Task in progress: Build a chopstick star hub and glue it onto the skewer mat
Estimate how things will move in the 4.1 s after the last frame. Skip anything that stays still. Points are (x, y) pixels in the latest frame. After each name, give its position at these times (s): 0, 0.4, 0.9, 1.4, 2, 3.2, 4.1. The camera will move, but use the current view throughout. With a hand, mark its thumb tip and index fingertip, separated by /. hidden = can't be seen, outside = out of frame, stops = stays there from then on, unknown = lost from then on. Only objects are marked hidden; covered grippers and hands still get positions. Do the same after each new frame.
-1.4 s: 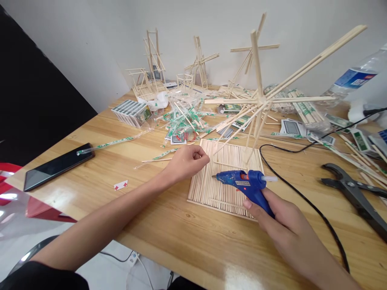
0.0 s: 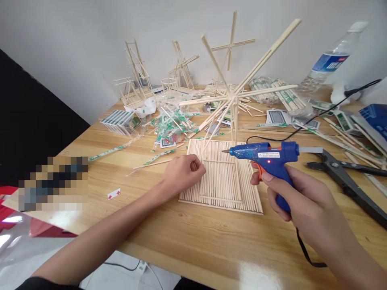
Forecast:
blue hot glue gun: (272, 158) (274, 158) (269, 159) (266, 160) (268, 160) (280, 156) (280, 159)
left hand: (200, 168)/(198, 174) (203, 170)/(203, 165) (204, 183)/(205, 169) (204, 184)/(204, 169) (202, 186)/(205, 165) stops
right hand: (260, 170)/(256, 181) (263, 171)/(260, 180) (259, 173)/(259, 180) (257, 173)/(253, 179) (257, 174)/(255, 180) (262, 168)/(261, 172) (263, 171)/(261, 177)

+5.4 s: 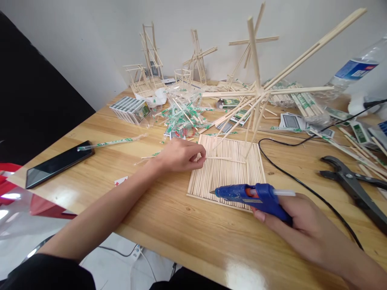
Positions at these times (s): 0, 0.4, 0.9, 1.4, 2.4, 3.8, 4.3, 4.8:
blue hot glue gun: hidden (249, 197) (251, 197) (253, 197) (260, 196) (267, 196) (273, 198) (286, 205)

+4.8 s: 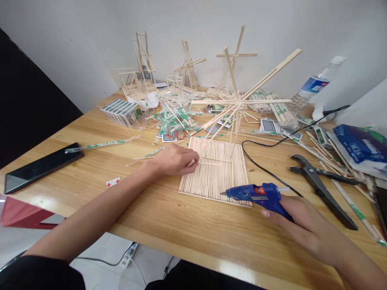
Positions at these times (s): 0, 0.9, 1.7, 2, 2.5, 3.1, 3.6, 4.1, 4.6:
blue hot glue gun: (260, 195) (266, 198) (273, 201) (278, 202) (312, 186) (293, 184) stops
short chopstick piece: (210, 164) (213, 170) (215, 174) (216, 175) (217, 174) (225, 187) (223, 191) (214, 189) (213, 189)
left hand: (195, 160)/(194, 164) (200, 168)/(200, 171) (201, 171)/(201, 175) (202, 173)/(202, 176) (205, 173)/(204, 176) (210, 183)/(210, 186) (213, 187)/(209, 190) (202, 162)/(205, 166) (205, 167)/(204, 171)
right hand: (261, 208)/(267, 218) (266, 211)/(264, 216) (270, 214)/(278, 227) (274, 216)/(291, 232) (300, 194)/(306, 209) (271, 206)/(266, 194) (240, 197)/(231, 193) (239, 194)/(230, 198) (235, 196)/(227, 195)

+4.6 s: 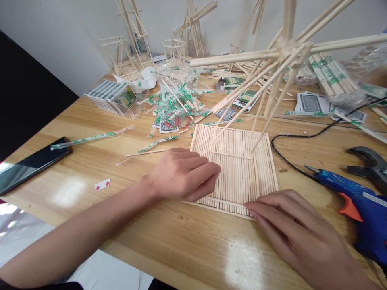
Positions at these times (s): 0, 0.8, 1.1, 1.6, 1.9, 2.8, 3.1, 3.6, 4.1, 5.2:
short chopstick piece: (226, 202) (235, 204) (237, 203) (235, 203) stops
left hand: (215, 171)/(214, 175) (226, 208)/(226, 194) (225, 220)/(227, 209) (226, 221)/(222, 206) (223, 214)/(224, 207) (218, 192)/(220, 186) (220, 193)/(223, 189) (220, 185)/(224, 178) (219, 182)/(223, 177) (208, 164)/(223, 161)
right hand: (260, 213)/(248, 210) (275, 208)/(265, 206) (263, 209)/(249, 206) (258, 211)/(244, 208) (256, 211)/(243, 207) (276, 211)/(262, 206) (314, 194)/(307, 183) (276, 194)/(265, 184) (264, 196)/(255, 183) (270, 193)/(258, 186)

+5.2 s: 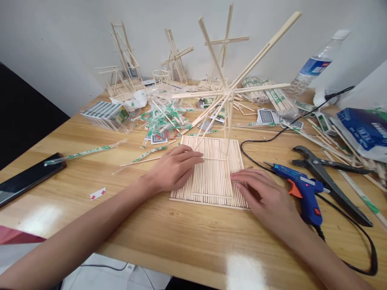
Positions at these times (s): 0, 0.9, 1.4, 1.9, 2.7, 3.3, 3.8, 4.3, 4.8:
blue hot glue gun: (304, 185) (304, 185) (303, 184) (311, 177) (271, 169) (270, 171) (268, 170) (267, 172) (271, 180)
thin short wooden stick: (212, 159) (207, 154) (203, 153) stops
left hand: (192, 166)/(204, 163) (195, 167)/(201, 161) (195, 164)/(197, 159) stops
right hand: (239, 184)/(230, 180) (247, 185)/(234, 183) (301, 189)/(317, 202) (301, 192)/(311, 194) (268, 180)/(265, 180) (264, 181)/(260, 178) (263, 181)/(262, 177) (264, 186)/(268, 189) (270, 195)/(276, 200)

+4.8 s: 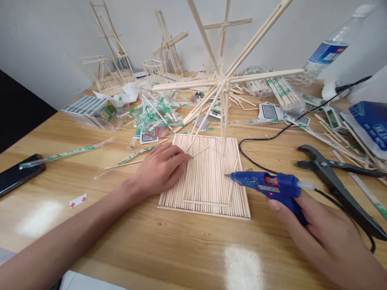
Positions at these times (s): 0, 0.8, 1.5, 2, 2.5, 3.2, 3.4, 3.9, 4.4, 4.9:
blue hot glue gun: (273, 187) (281, 207) (296, 178) (305, 162) (294, 169) stops
right hand: (272, 206)/(279, 212) (284, 230)/(279, 221) unknown

